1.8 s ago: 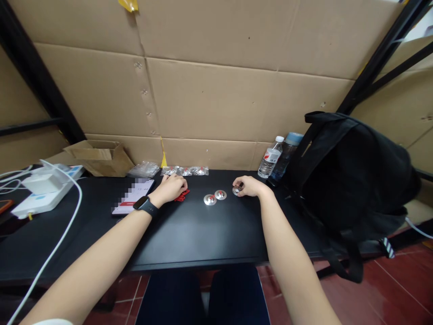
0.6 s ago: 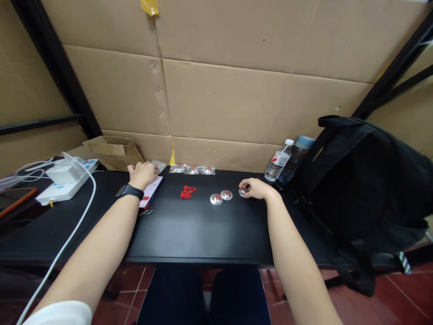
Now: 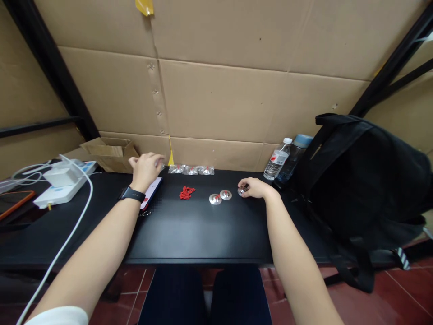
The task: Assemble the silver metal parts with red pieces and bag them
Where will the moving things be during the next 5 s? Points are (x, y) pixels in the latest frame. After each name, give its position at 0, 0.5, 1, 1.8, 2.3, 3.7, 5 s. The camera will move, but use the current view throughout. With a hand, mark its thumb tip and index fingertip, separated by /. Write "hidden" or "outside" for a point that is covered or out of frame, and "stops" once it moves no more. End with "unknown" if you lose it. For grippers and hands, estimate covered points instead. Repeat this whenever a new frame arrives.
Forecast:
silver metal disc with red piece: (214, 199) (214, 199) (214, 201) (202, 174) (207, 177) (257, 180) (247, 184)
silver metal disc with red piece: (225, 194) (224, 196) (224, 197) (214, 177) (211, 178) (259, 179) (249, 182)
small clear plastic bag: (160, 165) hidden hidden (204, 188) (205, 188) (211, 191) (212, 190)
left hand: (163, 161)/(166, 161) (213, 190)/(219, 185) (215, 197)/(213, 201) (201, 175)/(201, 176) (208, 177)/(207, 179) (209, 193)/(208, 199) (209, 208)/(211, 205)
right hand: (244, 196)/(238, 188) (227, 198)/(222, 193) (229, 196)/(225, 197) (217, 177)/(217, 178) (212, 179)/(213, 175) (256, 188)/(254, 180) (249, 192)/(244, 182)

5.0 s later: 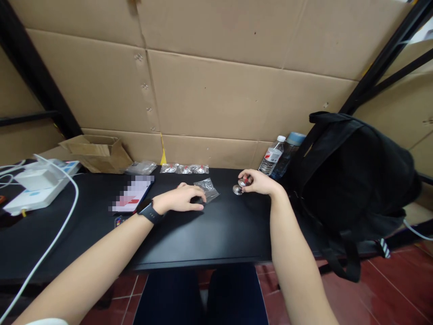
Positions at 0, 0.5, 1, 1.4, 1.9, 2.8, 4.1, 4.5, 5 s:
silver metal disc with red piece: (242, 182) (221, 196) (217, 194) (213, 192) (212, 190) (210, 188) (208, 186) stops
silver metal disc with red piece: (244, 181) (223, 195) (218, 194) (214, 190) (213, 189) (211, 187) stops
left hand: (204, 208)/(206, 204) (208, 215)/(217, 206) (207, 217)/(218, 206) (206, 215)/(217, 205) (207, 210)/(216, 201) (196, 196)/(207, 191) (202, 187)/(200, 189) (202, 187)/(199, 190) (199, 185)/(199, 180)
right hand: (244, 191)/(239, 180) (224, 204)/(221, 195) (223, 202)/(221, 195) (216, 194)/(220, 186) (214, 194)/(217, 189) (214, 191)/(213, 184) (218, 187)/(218, 188) (215, 184)/(215, 188) (216, 185)/(215, 178)

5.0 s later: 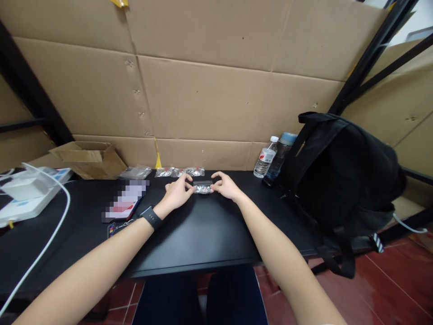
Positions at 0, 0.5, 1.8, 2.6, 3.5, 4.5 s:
silver metal disc with red piece: (202, 190) (202, 192) (206, 192) (209, 175) (212, 172) (212, 172)
silver metal disc with red piece: (204, 190) (203, 192) (207, 192) (209, 175) (213, 172) (213, 172)
small clear plastic bag: (202, 188) (203, 192) (205, 192) (208, 175) (213, 172) (213, 172)
silver metal disc: hidden hidden hidden hidden (233, 191) (223, 182)
left hand: (194, 188)/(194, 183) (198, 190)/(199, 193) (199, 194)/(194, 197) (180, 181)/(178, 183) (188, 197)/(187, 198) (194, 187)/(194, 186)
right hand: (212, 187)/(211, 180) (208, 191)/(206, 191) (208, 195)/(207, 192) (214, 185)/(212, 181) (229, 188)/(228, 179) (221, 191)/(219, 180)

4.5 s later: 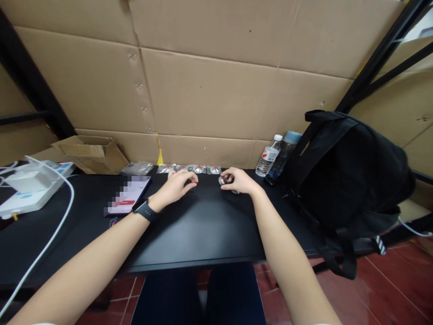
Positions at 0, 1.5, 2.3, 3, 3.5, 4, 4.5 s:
silver metal disc: (225, 180) (205, 180) (202, 181) (200, 182) (198, 182) (212, 191) (211, 193)
small red piece: (194, 181) (197, 181) (199, 182) (200, 183) (201, 182) (215, 189) (213, 190)
left hand: (196, 183)/(195, 183) (194, 181)/(193, 181) (193, 182)/(194, 183) (197, 184)/(198, 179) (202, 191)/(202, 181) (178, 182)/(179, 182) (186, 187)/(185, 189)
right hand: (222, 189)/(221, 178) (199, 190)/(200, 176) (196, 193)/(199, 180) (202, 184)/(204, 187) (203, 180)/(205, 185) (217, 184)/(218, 187) (235, 192)/(231, 182)

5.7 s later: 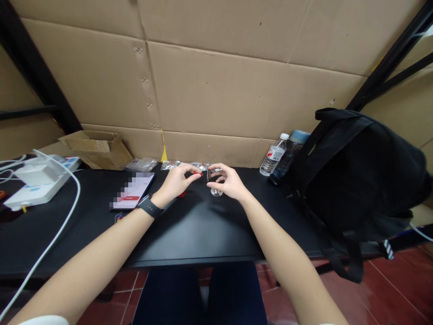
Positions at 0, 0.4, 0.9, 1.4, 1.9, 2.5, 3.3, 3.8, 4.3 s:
silver metal disc: (208, 174) (206, 173) (205, 173) (204, 173) (205, 176) (203, 186) (205, 195) stops
small red piece: (201, 174) (202, 174) (202, 174) (202, 175) (206, 180) (207, 186) (206, 194) stops
left hand: (201, 174)/(200, 174) (202, 174)/(202, 175) (201, 175)/(202, 175) (202, 176)/(203, 177) (204, 179)/(206, 178) (207, 190)/(207, 184) (193, 182)/(195, 178) (153, 165)/(156, 160) (148, 170)/(146, 169)
right hand: (209, 185)/(209, 170) (205, 184)/(208, 168) (203, 185)/(207, 169) (205, 182)/(208, 178) (208, 182)/(209, 185) (211, 184)/(211, 187) (218, 189)/(214, 184) (218, 192)/(215, 190) (219, 192)/(214, 191)

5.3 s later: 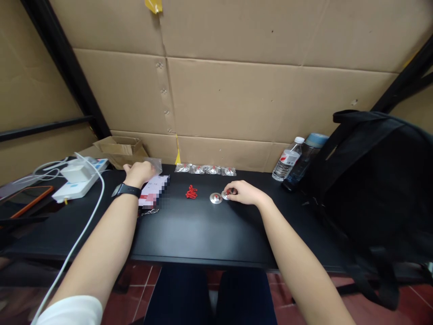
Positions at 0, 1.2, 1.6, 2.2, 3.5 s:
silver metal disc: (226, 194) (228, 196) (231, 196) (223, 174) hidden
silver metal disc: (216, 198) (215, 199) (211, 198) (214, 173) hidden
right hand: (229, 197)/(224, 195) (233, 196)/(230, 197) (236, 195)/(234, 197) (226, 174)/(226, 179) (225, 174)/(226, 168)

